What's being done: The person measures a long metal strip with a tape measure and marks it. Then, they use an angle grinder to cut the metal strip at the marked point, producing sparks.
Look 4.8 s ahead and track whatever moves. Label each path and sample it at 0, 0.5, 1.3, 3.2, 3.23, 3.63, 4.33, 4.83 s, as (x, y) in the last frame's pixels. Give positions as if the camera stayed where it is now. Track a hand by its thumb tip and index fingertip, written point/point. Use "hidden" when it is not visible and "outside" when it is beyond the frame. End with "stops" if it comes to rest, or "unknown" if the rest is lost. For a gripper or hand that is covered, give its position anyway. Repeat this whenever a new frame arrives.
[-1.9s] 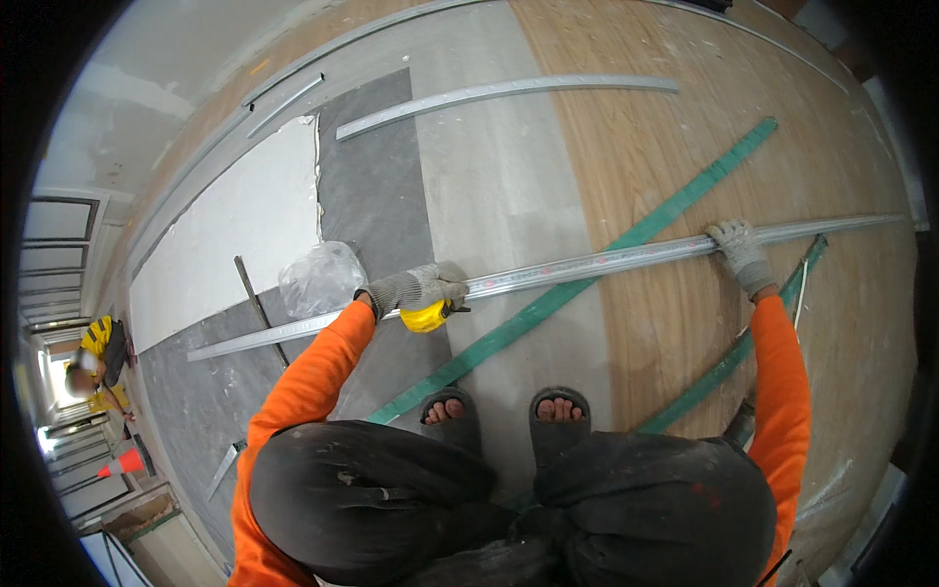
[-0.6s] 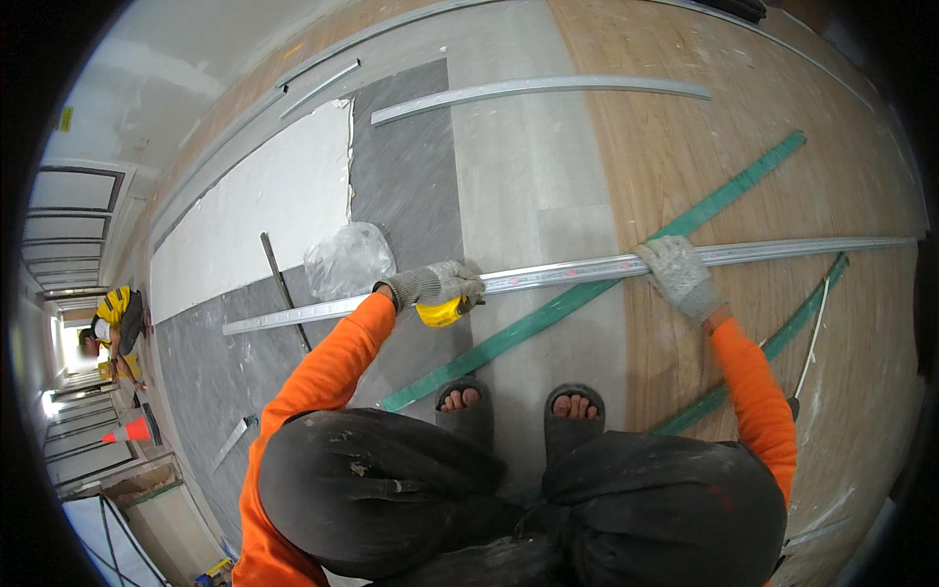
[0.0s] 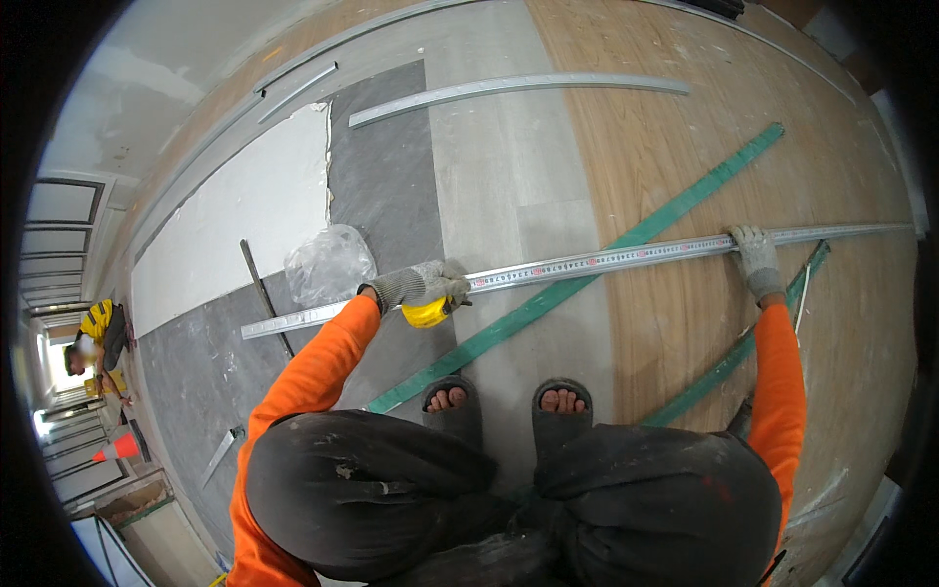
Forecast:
long silver metal strip: (602, 260) (589, 263) (594, 260) (643, 250) (637, 249) (589, 258) (551, 266) (518, 267)
yellow tape measure: (425, 311) (424, 315) (423, 313) (413, 312) (411, 313) (421, 313) (434, 312) (486, 281)
left hand: (467, 290)/(460, 304) (467, 290)/(460, 306) (464, 291)/(460, 301) (453, 288)/(445, 298) (450, 289)/(443, 300) (466, 290)/(462, 297) (468, 293)/(457, 303) (495, 282)/(488, 287)
right hand: (734, 254)/(728, 228) (618, 277)/(609, 246) (661, 266)/(658, 237) (803, 334)/(807, 335) (801, 334)/(805, 336) (809, 347)/(810, 341) (785, 257)/(784, 259) (575, 292)/(585, 286)

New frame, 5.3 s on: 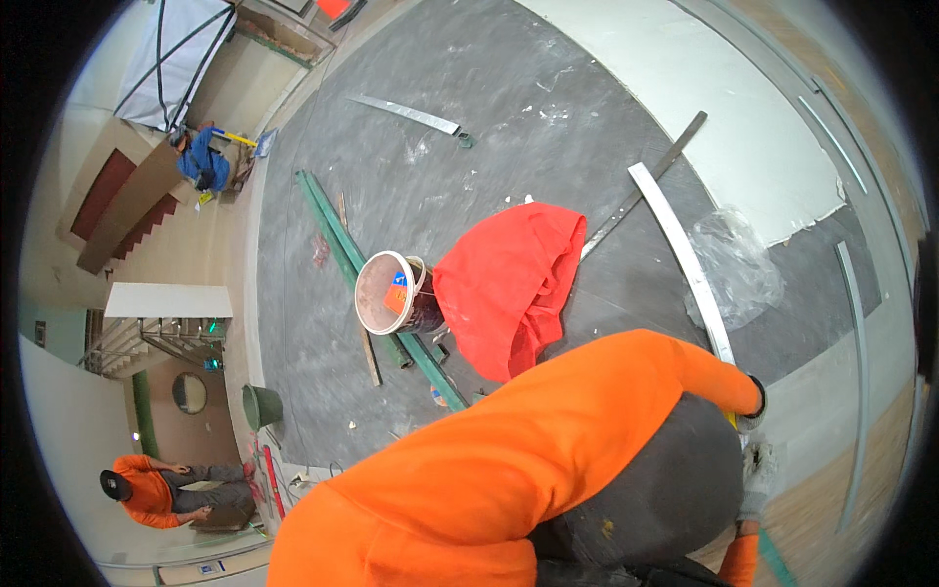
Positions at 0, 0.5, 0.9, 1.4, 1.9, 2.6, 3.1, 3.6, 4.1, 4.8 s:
long silver metal strip: (722, 349) (734, 362) (738, 375) (725, 342) (739, 372) (740, 375) (732, 380) (731, 424) (731, 456) (744, 504)
yellow tape measure: (732, 420) (731, 411) (730, 404) hidden hidden hidden hidden (722, 441) (722, 441) (716, 446)
left hand: (742, 444)/(741, 427) (747, 453)/(750, 435) (750, 455)/(755, 438) (722, 406)/(728, 386) (383, 283)/(377, 278) (404, 286)/(399, 278) (400, 234)/(401, 235) (783, 399)/(778, 394) (730, 441)/(731, 432) (733, 435)/(737, 427)
right hand: (750, 455)/(755, 451) (749, 455)/(756, 450) (753, 460)/(763, 437) (749, 452)/(758, 433) (754, 450)/(759, 437) (753, 448)/(759, 433) (750, 452)/(756, 433) (738, 440)/(751, 435) (735, 441)/(746, 442) (733, 441)/(743, 435)

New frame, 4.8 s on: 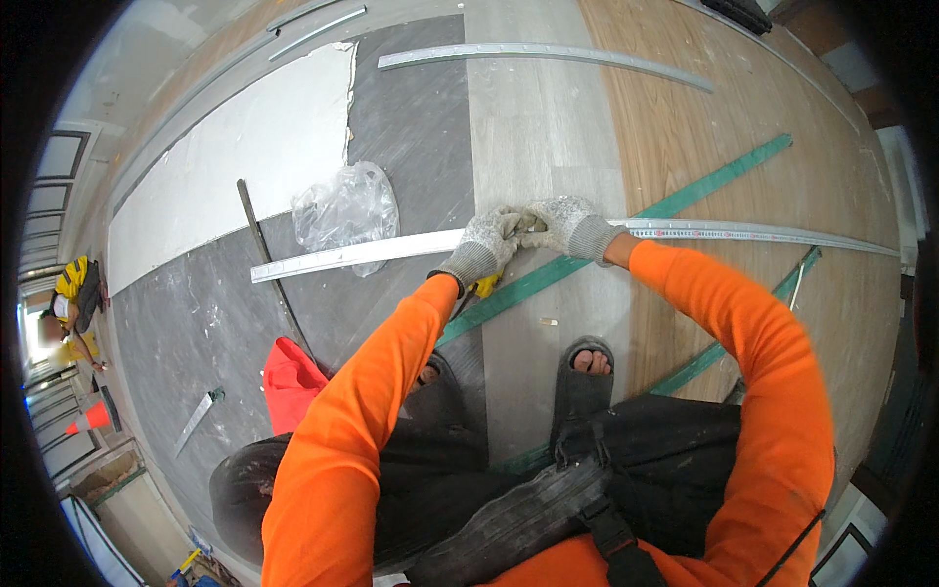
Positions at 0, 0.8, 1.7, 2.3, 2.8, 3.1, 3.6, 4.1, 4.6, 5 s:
long silver metal strip: (616, 226) (580, 226) (562, 231) (561, 228) (553, 229) stops
right hand: (525, 238)/(531, 220) (622, 233)/(618, 223) (566, 204)/(569, 203) (568, 209)/(562, 204) stops

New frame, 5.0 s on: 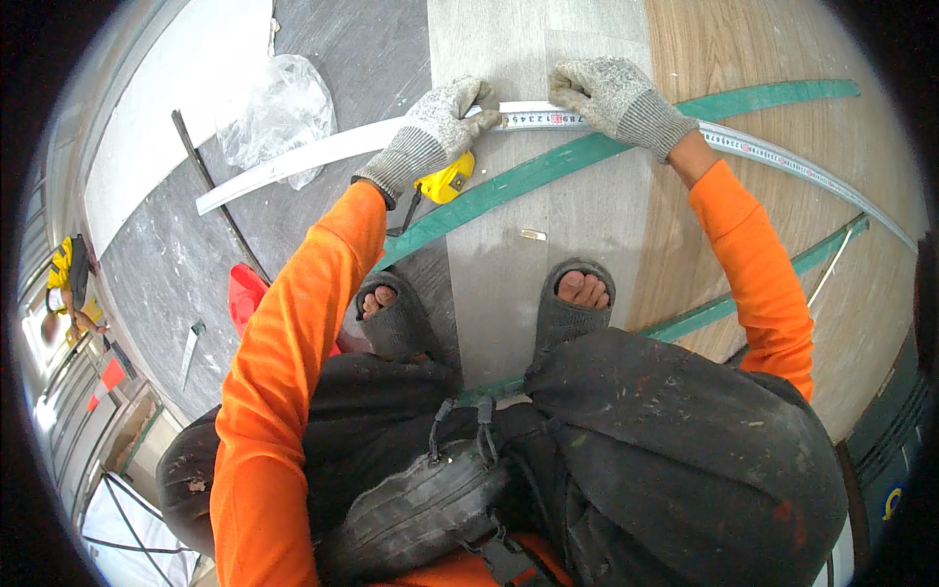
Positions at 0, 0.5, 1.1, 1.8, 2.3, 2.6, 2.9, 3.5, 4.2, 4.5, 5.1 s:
long silver metal strip: (543, 109) (540, 109) (544, 109) (540, 109) (559, 108) (586, 111) (602, 115) stops
yellow tape measure: (448, 179) (445, 180) (447, 179) (444, 179) (448, 176) (441, 179) (455, 159) (451, 181) (574, 249) (580, 253) (609, 270)
left hand: (498, 118)/(484, 95) (496, 116)/(484, 101) (499, 117)/(486, 104) (496, 117)/(486, 104) (495, 118)/(486, 101) (494, 124)/(490, 103) (481, 155)/(495, 127) (501, 166)/(490, 137) (625, 221)/(602, 209) (634, 226)/(612, 214) (676, 241)/(633, 223)
right hand: (557, 94)/(562, 83) (556, 94)/(564, 83) (557, 95)/(559, 77) (555, 95)/(559, 75) (574, 86)/(582, 83) (638, 166)/(643, 167) (715, 142)/(700, 144) (746, 150)/(741, 142) (842, 227)/(837, 216) (850, 233)/(848, 223) (885, 242)/(883, 224)

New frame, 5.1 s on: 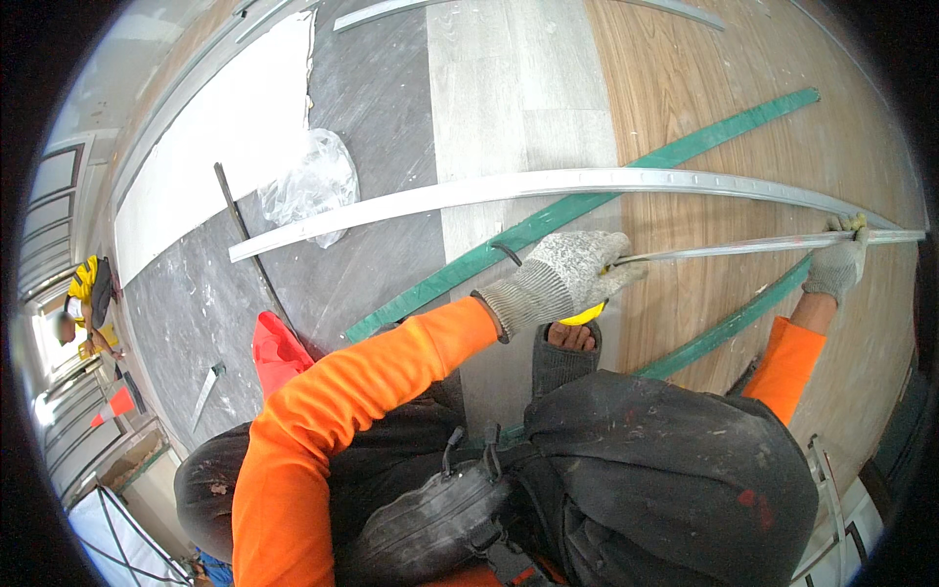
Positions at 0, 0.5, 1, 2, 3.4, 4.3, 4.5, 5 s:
long silver metal strip: (580, 181) (580, 181) (580, 181) (580, 181) (580, 181) (580, 181) (648, 184) (606, 193)
yellow tape measure: (582, 305) (594, 294) (544, 245) hidden (312, 321) stops
shorter green metal strip: (575, 205) (575, 205) (575, 205) (575, 205) (575, 205) (575, 205) (575, 205) (552, 219)
left hand: (639, 273)/(604, 266) (646, 240)/(626, 233) (604, 179)/(598, 170) (339, 304)/(328, 296) (784, 547)/(791, 507) (712, 139)/(711, 171) (671, 125)/(681, 162) (655, 142)/(672, 172)
right hand: (860, 229)/(854, 212) (827, 187)/(801, 163) (735, 176)/(717, 172) (579, 98)/(578, 92) unknown

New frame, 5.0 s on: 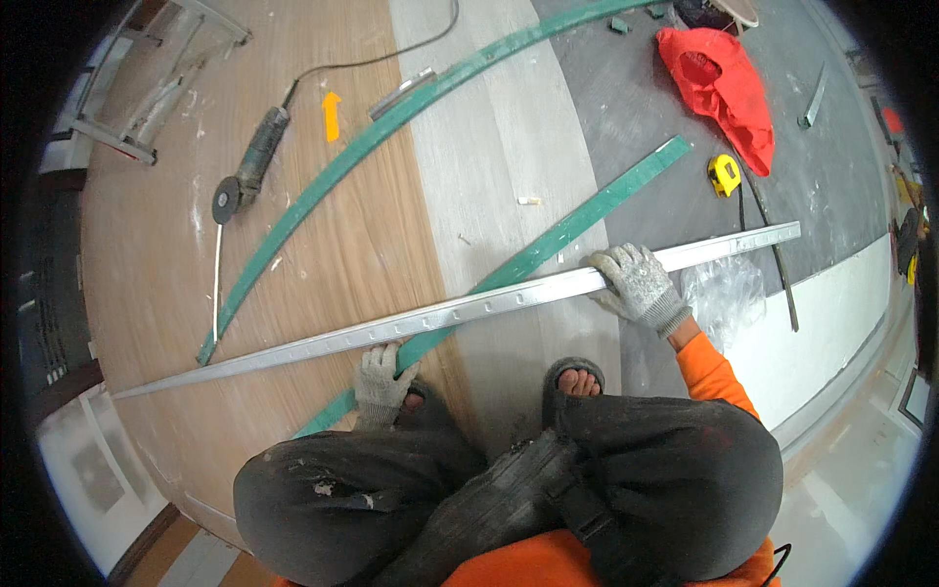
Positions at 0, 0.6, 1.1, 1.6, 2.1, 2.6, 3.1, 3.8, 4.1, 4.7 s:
long silver metal strip: (462, 310) (413, 269) (417, 255) (313, 302) stops
shorter green metal strip: (506, 273) (403, 221) (320, 241) (198, 274) stops
corded angle grinder: (254, 161) (254, 161) (254, 161) (254, 161) (254, 161) (254, 161) (254, 161) (268, 159) (209, 122) hidden
left hand: (416, 364)/(396, 342) (361, 398)/(339, 391) (362, 392)/(342, 393) (184, 539)/(171, 470) outside/(600, 583) (670, 573)/(733, 549) (634, 576)/(734, 568) (234, 397)/(241, 376) (191, 314)/(212, 302) (443, 139)/(425, 192)
right hand: (599, 292)/(595, 262) (596, 237)/(595, 203) (582, 231)/(584, 195) (629, 204)/(626, 157) (776, 55)/outside (504, 74)/(494, 47) (302, 130)/(289, 114) (268, 160)/(263, 156) (223, 142)/(218, 106) unknown

